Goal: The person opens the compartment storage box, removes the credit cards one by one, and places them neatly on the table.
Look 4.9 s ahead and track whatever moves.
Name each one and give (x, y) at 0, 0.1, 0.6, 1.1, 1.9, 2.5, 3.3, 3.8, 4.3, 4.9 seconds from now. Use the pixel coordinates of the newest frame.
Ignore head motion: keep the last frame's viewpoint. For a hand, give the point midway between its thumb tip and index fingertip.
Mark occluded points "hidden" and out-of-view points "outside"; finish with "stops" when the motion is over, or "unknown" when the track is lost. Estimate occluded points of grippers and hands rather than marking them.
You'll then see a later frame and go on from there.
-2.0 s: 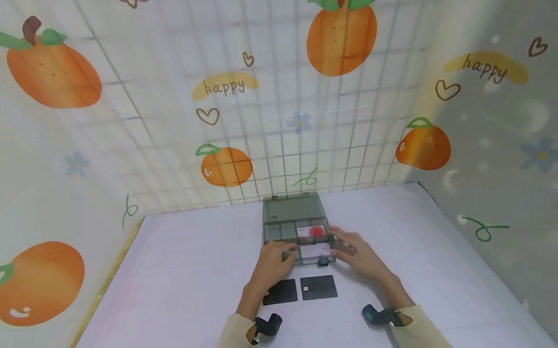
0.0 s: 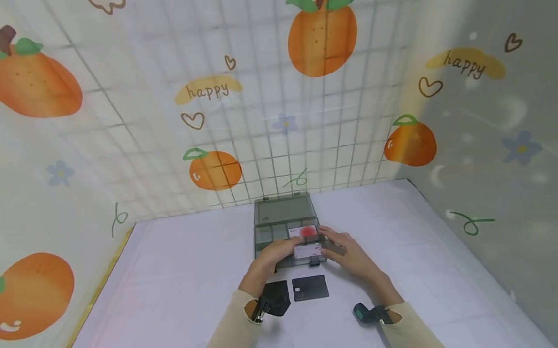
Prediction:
pale pink floral card: (308, 250) (308, 251) (310, 248) (312, 246) (288, 251) (274, 275) (271, 311) (272, 319) stops
left hand: (296, 242) (296, 240) (294, 242) (301, 243) (273, 249) (256, 275) (254, 309) (254, 319) (253, 323) (254, 278)

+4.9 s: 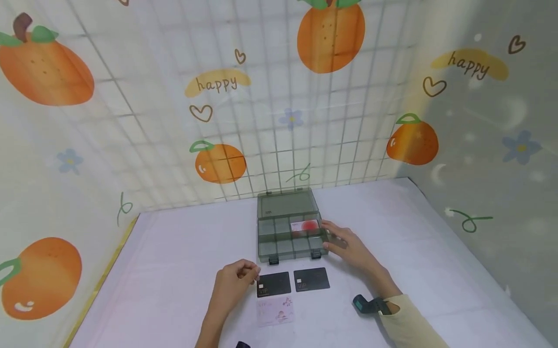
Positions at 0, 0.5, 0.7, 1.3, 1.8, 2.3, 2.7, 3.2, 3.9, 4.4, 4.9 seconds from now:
white card with red circle: (304, 226) (304, 226) (304, 226) (306, 226) (305, 226) (306, 226) (306, 225) (307, 221) (301, 218) (302, 231) (302, 249)
left hand: (258, 269) (276, 228) (282, 224) (296, 226) (291, 223) (293, 222) (292, 217) (296, 218) (285, 219) (285, 232) (285, 250)

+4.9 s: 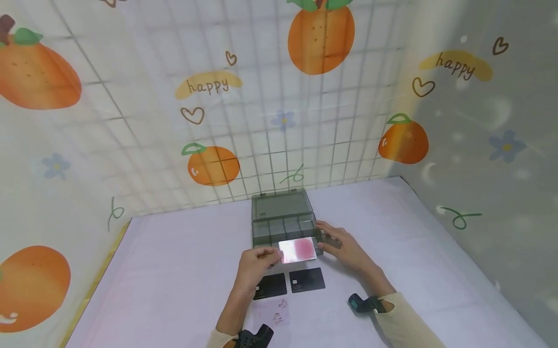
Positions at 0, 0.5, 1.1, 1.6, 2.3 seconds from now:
white card with red circle: (296, 250) (300, 270) (304, 287) (308, 297) (310, 305)
left hand: (279, 251) (283, 271) (286, 289) (290, 299) (293, 308)

